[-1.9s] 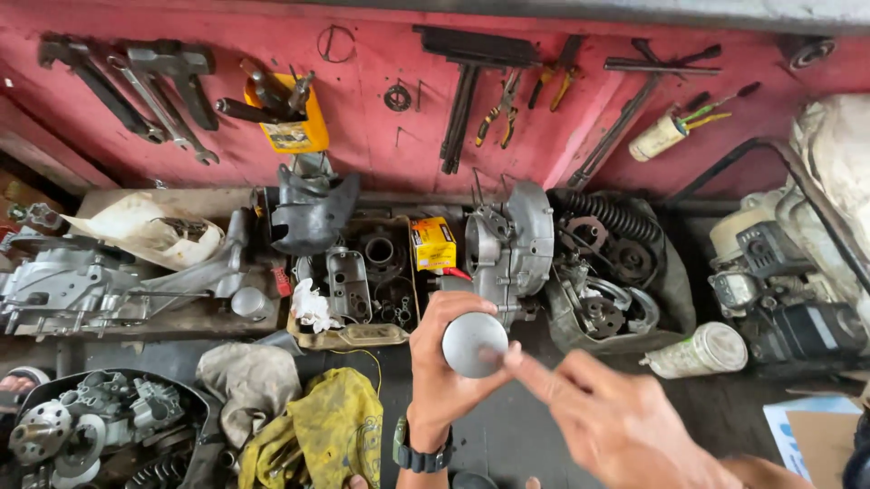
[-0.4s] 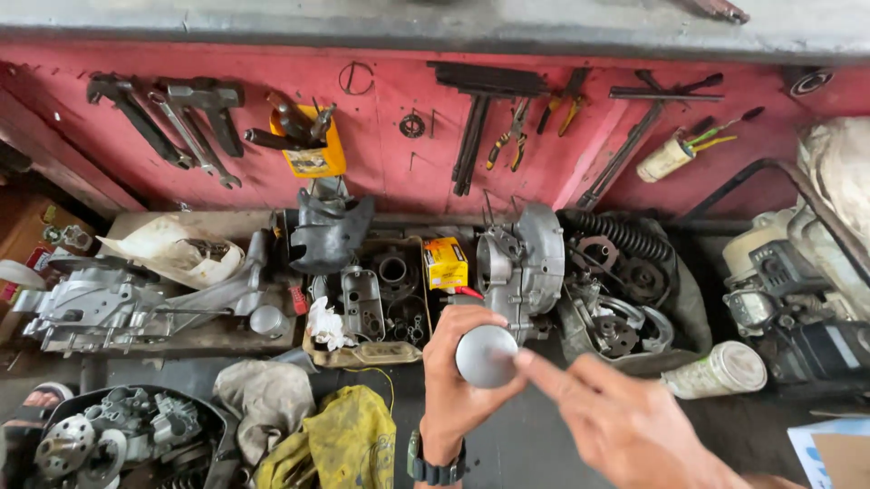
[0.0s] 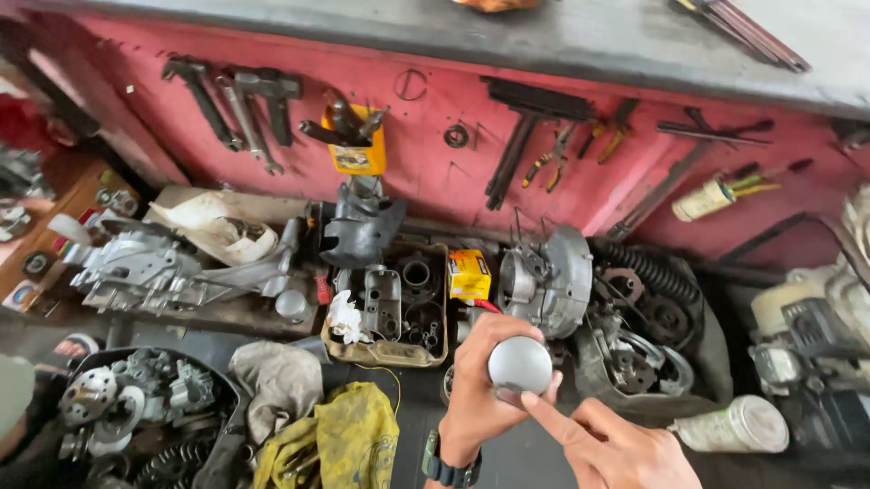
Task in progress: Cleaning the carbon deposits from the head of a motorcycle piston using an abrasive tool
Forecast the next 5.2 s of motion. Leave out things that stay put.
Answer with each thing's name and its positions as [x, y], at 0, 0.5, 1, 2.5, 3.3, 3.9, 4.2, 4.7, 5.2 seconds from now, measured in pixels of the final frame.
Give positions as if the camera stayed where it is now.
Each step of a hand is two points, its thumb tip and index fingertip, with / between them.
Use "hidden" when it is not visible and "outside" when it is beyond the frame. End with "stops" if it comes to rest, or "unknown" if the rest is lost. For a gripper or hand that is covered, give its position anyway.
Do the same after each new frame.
silver motorcycle piston: [519, 367] [510, 365] [513, 365] [535, 378] [526, 378] [524, 372] stops
small abrasive stick with red handle: [513, 395] [512, 388] [523, 370] [553, 356] [532, 376] [546, 366] [554, 358] [533, 378] [532, 389]
left hand: [561, 376]/[537, 340] [550, 369]/[528, 339] [556, 375]/[531, 340] [571, 386]/[553, 352] [566, 385]/[548, 350] [565, 380]/[541, 345] stops
right hand: [574, 426]/[547, 382] [579, 421]/[542, 381] [579, 427]/[546, 377] [593, 420]/[562, 371] [589, 419]/[557, 374] [587, 426]/[563, 375] [594, 415]/[563, 370] [587, 416]/[553, 374] [592, 422]/[559, 395]

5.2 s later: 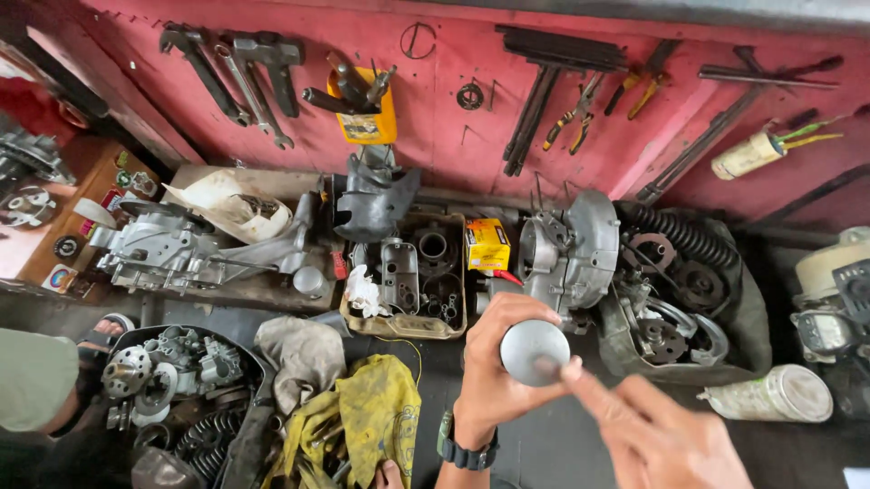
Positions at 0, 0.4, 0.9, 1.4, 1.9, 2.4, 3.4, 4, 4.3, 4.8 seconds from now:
silver motorcycle piston: [534, 353] [535, 352] [537, 353] [545, 357] [545, 355] [545, 353] [549, 368] [548, 354] [540, 344] [534, 352]
small abrasive stick with red handle: [551, 367] [573, 337] [571, 338] [559, 347] [545, 361] [532, 368] [544, 379] [540, 364] [522, 363] [535, 358]
left hand: [580, 361]/[554, 322] [579, 360]/[554, 320] [581, 360]/[556, 325] [588, 364]/[564, 326] [589, 362]/[565, 327] [590, 366]/[566, 327] [593, 374]/[569, 333] [586, 361]/[567, 326] [582, 353]/[562, 321] [579, 359]/[554, 324]
right hand: [615, 400]/[580, 373] [618, 394]/[584, 349] [617, 399]/[583, 354] [616, 395]/[578, 353] [612, 401]/[575, 356] [606, 402]/[571, 354] [582, 449]/[565, 379] [604, 401]/[570, 353] [594, 401]/[558, 354] [601, 399]/[561, 359]

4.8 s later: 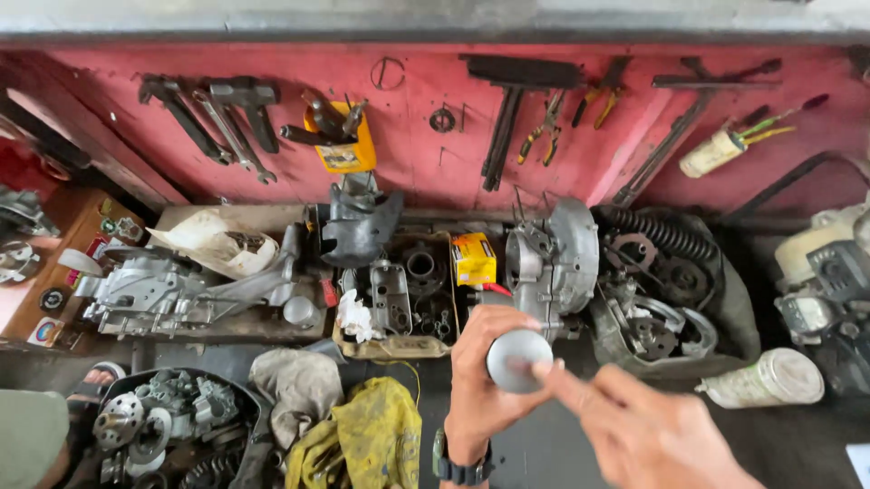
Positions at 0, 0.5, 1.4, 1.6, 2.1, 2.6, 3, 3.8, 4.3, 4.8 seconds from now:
silver motorcycle piston: [519, 361] [526, 362] [532, 365] [529, 371] [532, 362] [533, 367] [534, 365] [533, 368] [532, 363] [537, 361]
small abrasive stick with red handle: [523, 367] [537, 356] [517, 383] [532, 370] [524, 373] [521, 384] [548, 338] [526, 373] [526, 371] [517, 383]
right hand: [591, 401]/[548, 365] [589, 404]/[554, 361] [591, 419]/[552, 370] [599, 403]/[559, 361] [595, 407]/[555, 359] [594, 415]/[557, 363] [600, 395]/[561, 351] [595, 404]/[554, 362] [596, 404]/[558, 362] [592, 410]/[549, 368]

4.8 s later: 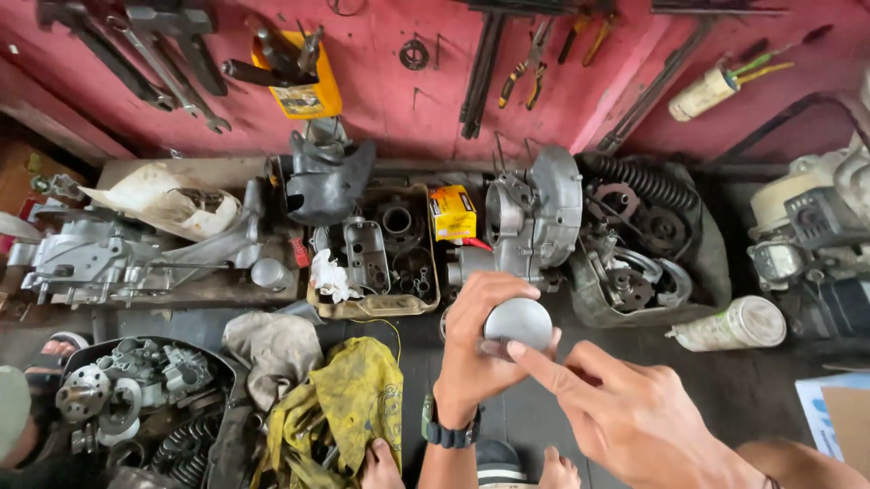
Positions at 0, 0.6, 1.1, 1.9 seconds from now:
silver motorcycle piston: [518, 327] [523, 316] [497, 321] [555, 326]
small abrasive stick with red handle: [496, 349] [539, 297] [529, 285] [575, 297]
left hand: [559, 332]/[535, 298] [563, 329]/[537, 285] [538, 323]/[513, 290] [593, 347]/[548, 263]
right hand: [573, 372]/[530, 334] [589, 340]/[552, 308] [576, 341]/[539, 302] [548, 363]/[571, 280]

